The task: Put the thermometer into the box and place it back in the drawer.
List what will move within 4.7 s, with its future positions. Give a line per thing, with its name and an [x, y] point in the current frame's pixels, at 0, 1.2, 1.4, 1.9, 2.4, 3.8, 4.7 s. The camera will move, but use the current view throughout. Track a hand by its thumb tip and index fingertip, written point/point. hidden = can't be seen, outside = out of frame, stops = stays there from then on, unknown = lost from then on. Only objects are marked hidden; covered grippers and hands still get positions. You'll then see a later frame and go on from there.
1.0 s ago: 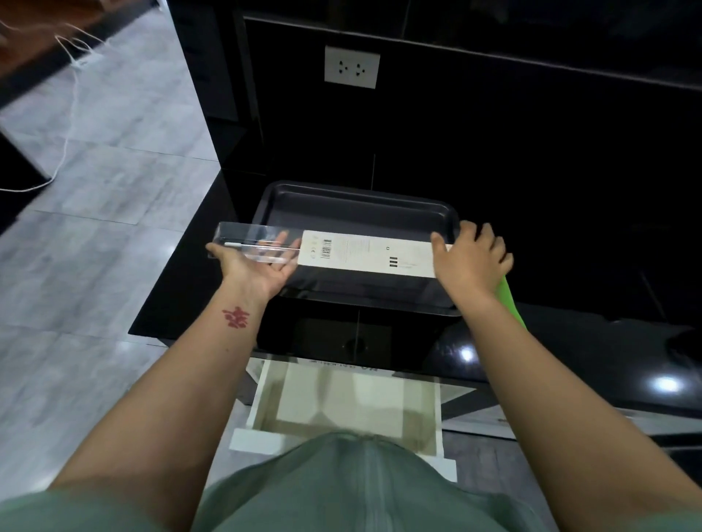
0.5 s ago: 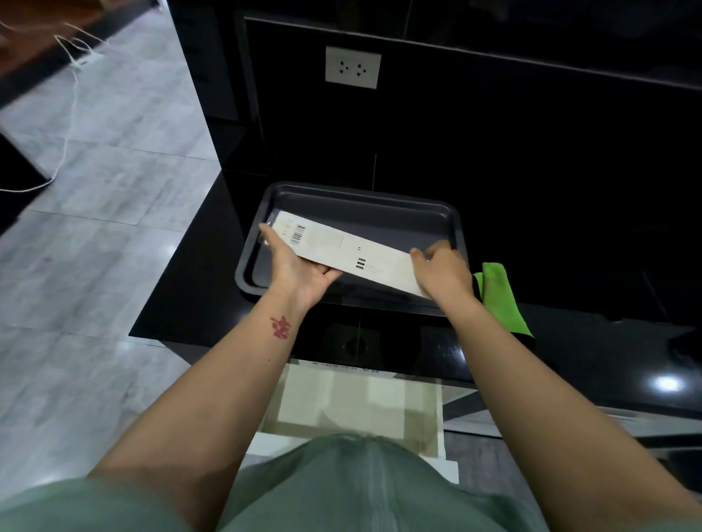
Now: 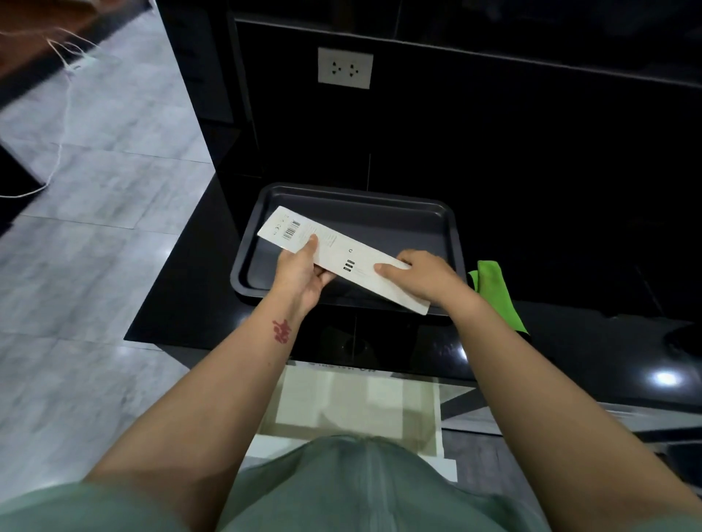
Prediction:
white thermometer box: [346, 260] [336, 300] [341, 329] [343, 399] [344, 415] [334, 416] [341, 418]
left hand: [317, 242]/[321, 238] [317, 284]/[314, 279] [302, 312]/[247, 323] [329, 407]/[319, 371] [328, 419]/[323, 391] [319, 413]/[301, 394] [270, 409]/[291, 414]
right hand: [376, 265]/[391, 269] [383, 338]/[383, 292] [394, 361]/[389, 313] [390, 437]/[390, 381] [382, 449]/[384, 400] [367, 423]/[374, 389] [416, 378]/[435, 342]

